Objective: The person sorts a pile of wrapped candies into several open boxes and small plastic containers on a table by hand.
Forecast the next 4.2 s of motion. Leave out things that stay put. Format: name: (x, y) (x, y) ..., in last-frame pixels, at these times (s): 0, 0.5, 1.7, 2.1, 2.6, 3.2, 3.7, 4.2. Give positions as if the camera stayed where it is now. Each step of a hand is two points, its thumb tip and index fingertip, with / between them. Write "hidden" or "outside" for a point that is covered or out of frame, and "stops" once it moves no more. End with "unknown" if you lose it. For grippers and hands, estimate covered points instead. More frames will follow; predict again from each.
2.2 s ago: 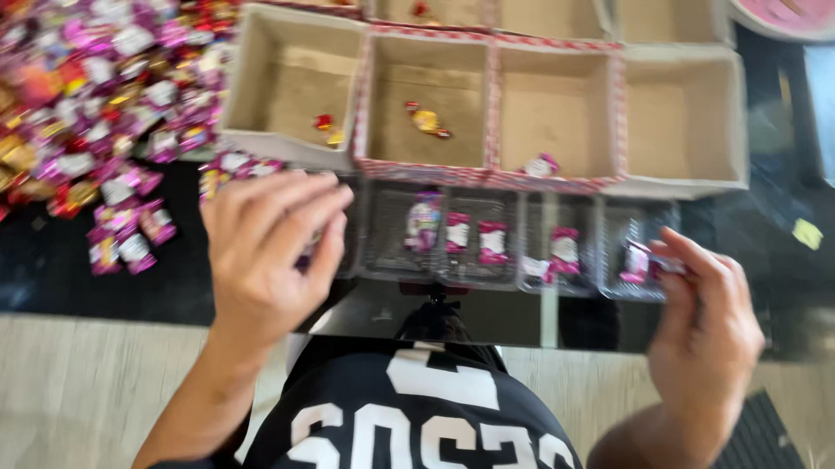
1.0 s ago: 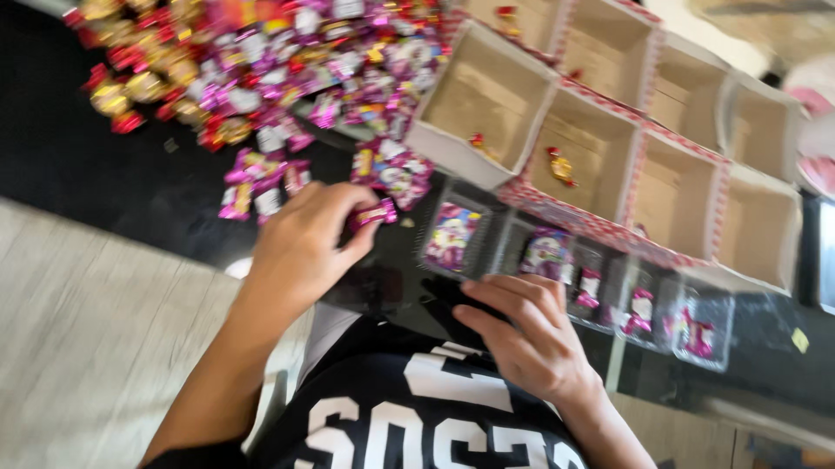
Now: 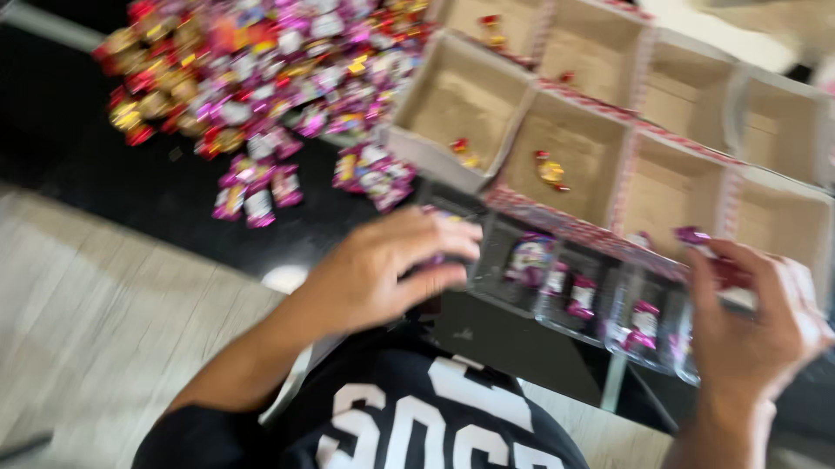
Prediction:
small magenta wrapped candy: (697, 238) hidden hidden hidden (608, 235) stops
small magenta wrapped candy: hidden hidden hidden (512, 30) (721, 118) (635, 129) stops
left hand: (460, 278)/(465, 251) (234, 186)/(217, 160) (236, 188)/(228, 170) (267, 176)/(262, 165) (325, 104)/(318, 86) outside (214, 24)/outside outside
right hand: (695, 267)/(713, 261) (530, 217)/(528, 197) (220, 28)/(201, 9) (532, 42)/(526, 2) (752, 129)/(757, 107) (648, 190)/(645, 163) (573, 224)/(559, 197) (583, 265)/(560, 215)

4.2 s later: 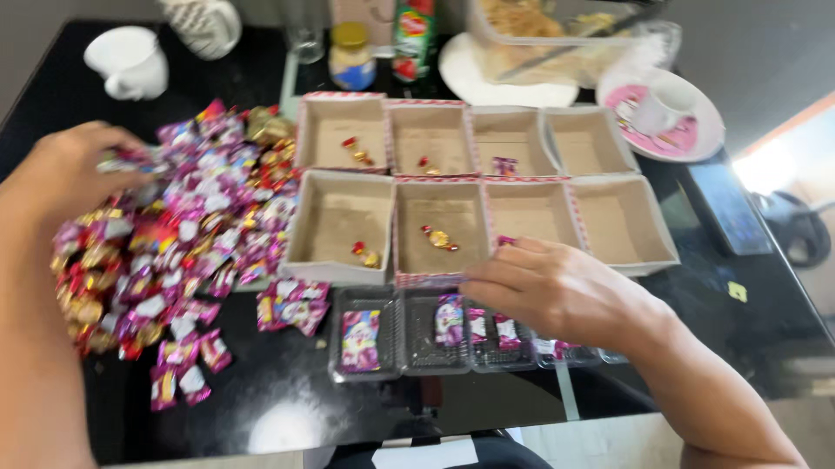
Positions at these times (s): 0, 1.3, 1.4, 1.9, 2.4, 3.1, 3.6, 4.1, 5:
purple prune candy packet: (128, 163) (632, 266) stops
purple prune candy packet: hidden (645, 154) (595, 159) stops
purple prune candy packet: (303, 313) (303, 313) (303, 313) (303, 313) (303, 313) (303, 313) (303, 313) (303, 313) (323, 333)
left hand: (148, 184)/(142, 158) (644, 249)/(671, 224) (623, 230)/(653, 203) (243, 327)/(241, 307) (156, 413)/(143, 405) (163, 407)/(156, 397) (203, 364)/(203, 363) (255, 350)/(255, 344) (277, 403)/(262, 371)
right hand: (508, 309)/(473, 280) (682, 176)/(673, 151) (676, 174)/(670, 142) (616, 245)/(591, 209) (337, 287)/(315, 265) (284, 225)/(268, 214) (506, 159)/(499, 145) (581, 193)/(576, 181) (347, 436)/(328, 410)

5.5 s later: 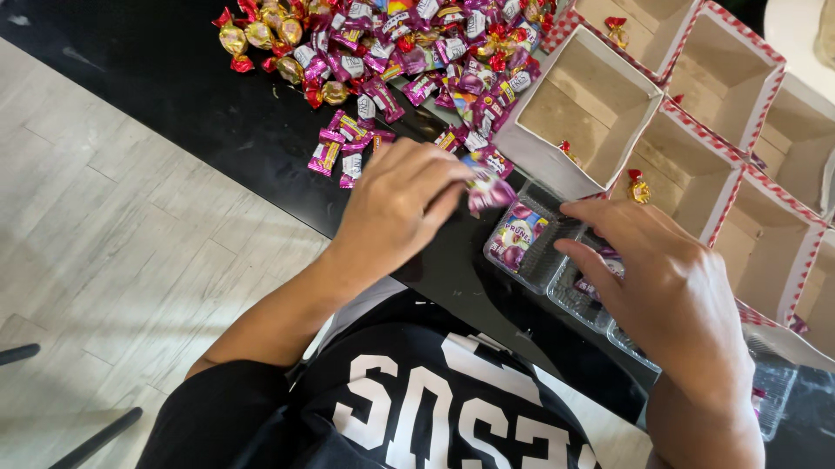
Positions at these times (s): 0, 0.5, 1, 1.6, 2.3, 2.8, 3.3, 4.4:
purple prune candy packet: (487, 190) (518, 251) stops
purple prune candy packet: hidden hidden hidden hidden hidden hidden (614, 250) (583, 252)
left hand: (458, 192)/(465, 176) (474, 216)/(488, 198) (324, 129)/(307, 87) (428, 197)/(422, 90) (462, 15)/outside unknown
right hand: (562, 248)/(573, 210) (576, 262)/(589, 221) (448, 342)/(433, 308) (443, 336)/(437, 300) outside (560, 37)/(560, 33) (658, 241)/(663, 235) (690, 399)/(720, 396)

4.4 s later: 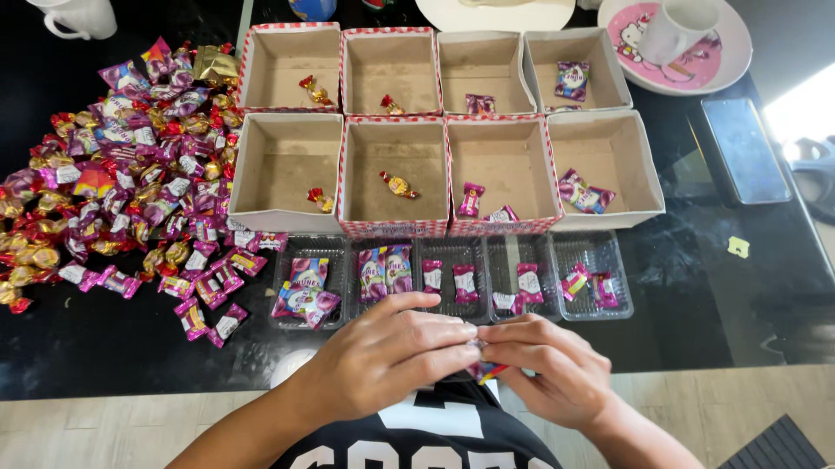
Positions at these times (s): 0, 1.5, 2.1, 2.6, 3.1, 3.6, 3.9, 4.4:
purple prune candy packet: (485, 361) (567, 190) stops
purple prune candy packet: hidden hidden (191, 66) (340, 78) (502, 245) (602, 67) (541, 108) (541, 108)
purple prune candy packet: hidden hidden hidden (350, 136) (488, 297) (466, 220) (453, 177) (434, 112)
left hand: (442, 366)/(465, 348) (183, 81)/(162, 53) (197, 84)/(171, 65) (341, 107)/(331, 72) (506, 284)/(496, 279) (460, 80)/(487, 67) (505, 117)/(492, 106) (216, 147)/(126, 36)
right hand: (493, 353)/(496, 343) (682, 164)/(669, 163) (675, 170)/(670, 170) (626, 164)/(623, 169) (516, 281)/(515, 256) (605, 80)/(601, 73) (590, 107)/(588, 94) (596, 156)/(589, 124)

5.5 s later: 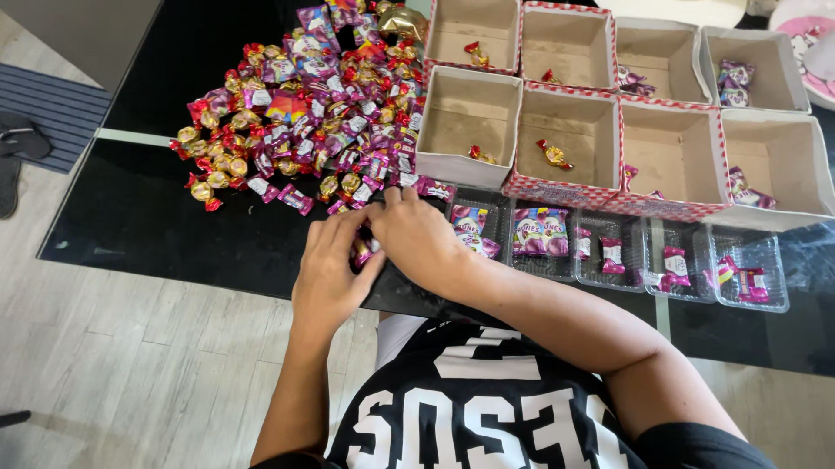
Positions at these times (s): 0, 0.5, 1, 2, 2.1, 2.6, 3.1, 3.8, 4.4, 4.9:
small magenta wrapped candy: hidden hidden (667, 177) (617, 229) (600, 252) (593, 265) stops
small magenta wrapped candy: hidden hidden hidden (644, 250) (653, 251) (704, 258) (652, 276) (746, 276) (724, 271) (724, 271)
small magenta wrapped candy: (364, 249) (364, 247) (373, 233) (385, 216) (395, 210) (534, 244) (665, 265) (674, 261) (609, 225) (557, 196)
left hand: (387, 258)/(369, 210) (385, 250)/(379, 219) (388, 239)/(384, 223) (388, 219)/(382, 208) (397, 215)/(390, 204) (533, 252)/(536, 231) (706, 284)/(685, 265) (700, 275)/(679, 260) (672, 168)/(669, 163) (556, 209)/(580, 196)
right hand: (393, 230)/(388, 208) (399, 238)/(396, 221) (674, 192)/(663, 177) (641, 227)/(637, 212) (615, 254)/(609, 249) (733, 255)/(710, 238) (709, 283)/(701, 252) (798, 276)/(784, 260) (811, 206)/(808, 201) outside

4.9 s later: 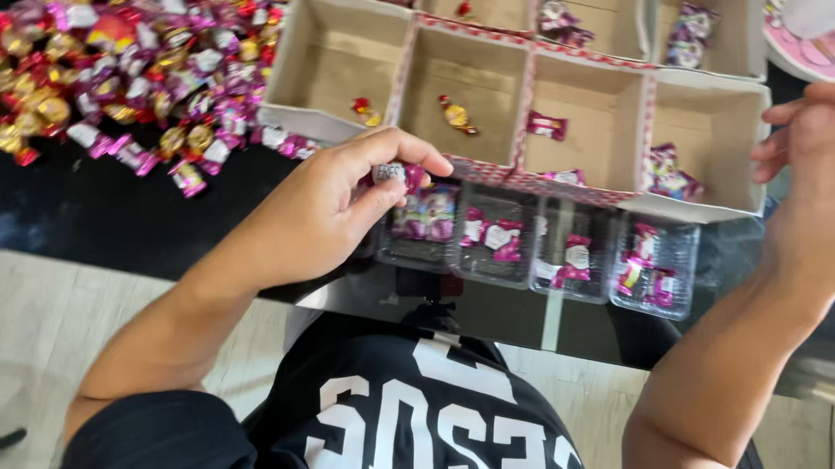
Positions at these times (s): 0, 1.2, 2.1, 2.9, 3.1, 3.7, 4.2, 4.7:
small magenta wrapped candy: (187, 179) (183, 191) (540, 291) (535, 255) stops
small magenta wrapped candy: (133, 155) (133, 155) (133, 155) (123, 180) (120, 181) (83, 188) (274, 193) (370, 186)
left hand: (399, 194)/(431, 176) (189, 216)/(159, 180) (500, 337)/(519, 311) (136, 206)/(106, 176) (130, 197)/(83, 164) (89, 192)/(53, 164) (327, 188)/(327, 168) (549, 151)/(555, 151)
right hand: (804, 103)/(804, 84) (494, 291)/(498, 292) (530, 313)/(534, 318) (369, 288)/(335, 279) (235, 291)/(193, 271) (193, 234)/(193, 222) (235, 280)/(219, 251) (544, 289)/(549, 296)

